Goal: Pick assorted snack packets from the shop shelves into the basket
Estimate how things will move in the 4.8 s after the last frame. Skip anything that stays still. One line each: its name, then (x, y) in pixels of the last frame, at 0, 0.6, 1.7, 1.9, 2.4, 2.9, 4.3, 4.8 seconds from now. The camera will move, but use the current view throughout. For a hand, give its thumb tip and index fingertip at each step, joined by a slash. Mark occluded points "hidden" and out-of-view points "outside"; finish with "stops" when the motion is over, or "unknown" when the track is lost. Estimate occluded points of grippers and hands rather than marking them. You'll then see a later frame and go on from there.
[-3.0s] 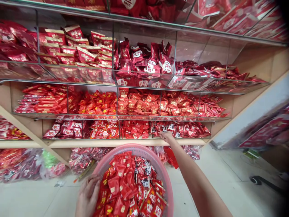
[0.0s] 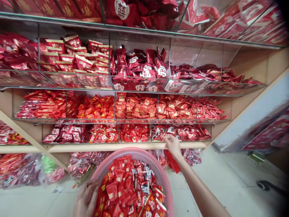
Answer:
red and white cartoon snack packet: (165, 139) (136, 161) (136, 161) (136, 161) (136, 161) (136, 161) hidden hidden
red and white cartoon snack packet: hidden hidden hidden (159, 133) (158, 133) (155, 152) hidden hidden
right hand: (164, 136)/(165, 140) (139, 160)/(142, 161) unknown

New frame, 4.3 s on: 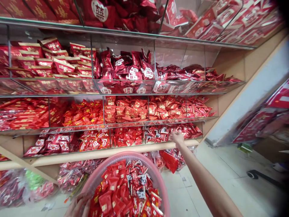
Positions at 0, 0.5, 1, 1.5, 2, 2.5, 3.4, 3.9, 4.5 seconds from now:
red and white cartoon snack packet: hidden (163, 131) (164, 136) (149, 155) (134, 181) (135, 187) (138, 173) (142, 167) hidden
right hand: (169, 133)/(171, 132) (162, 131)/(162, 130) (166, 135)/(166, 133) (152, 156)/(154, 159) (138, 182)/(142, 185) (140, 186)/(143, 190) (152, 179)/(156, 186) (155, 177)/(160, 186) (162, 127)/(162, 130)

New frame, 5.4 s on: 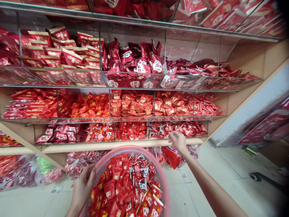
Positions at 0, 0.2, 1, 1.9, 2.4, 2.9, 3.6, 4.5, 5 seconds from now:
red snack packet with gold edges: (171, 139) (148, 156) (138, 176) (136, 165) (138, 161) stops
red and white cartoon snack packet: hidden hidden hidden hidden hidden hidden hidden (161, 134) (153, 142)
left hand: (97, 170)/(96, 166) (117, 165)/(118, 163) (132, 170)/(132, 174) (137, 164)/(134, 166) (137, 161)/(136, 165) (115, 162)/(115, 161) (88, 182)/(89, 179) (90, 181)/(91, 179) (91, 181)/(91, 178)
right hand: (168, 132)/(169, 136) (156, 157)/(157, 162) (145, 176)/(147, 182) (158, 174)/(152, 167) (168, 165)/(163, 160) (163, 127)/(163, 129) (161, 120)/(161, 121) (161, 130)/(163, 132) (156, 139)/(160, 142)

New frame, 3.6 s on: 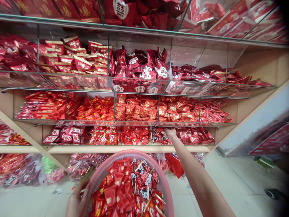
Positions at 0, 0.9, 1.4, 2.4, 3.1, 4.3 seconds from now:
red and white cartoon snack packet: hidden (165, 140) (157, 147) (141, 159) hidden hidden
right hand: (166, 125)/(165, 126) (165, 135)/(167, 137) (160, 145)/(163, 148) (140, 153)/(142, 156) (160, 135)/(159, 135) (144, 180)/(147, 181)

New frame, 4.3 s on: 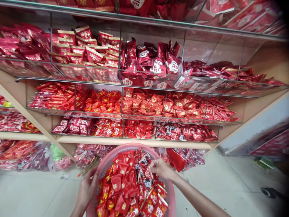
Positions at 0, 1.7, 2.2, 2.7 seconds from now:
red and white cartoon snack packet: hidden hidden (161, 130) (167, 132)

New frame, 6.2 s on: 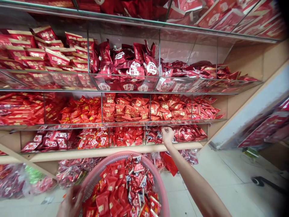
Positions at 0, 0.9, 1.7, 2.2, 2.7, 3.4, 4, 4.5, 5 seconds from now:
red and white cartoon snack packet: hidden hidden hidden hidden hidden hidden (166, 136) (129, 164) hidden

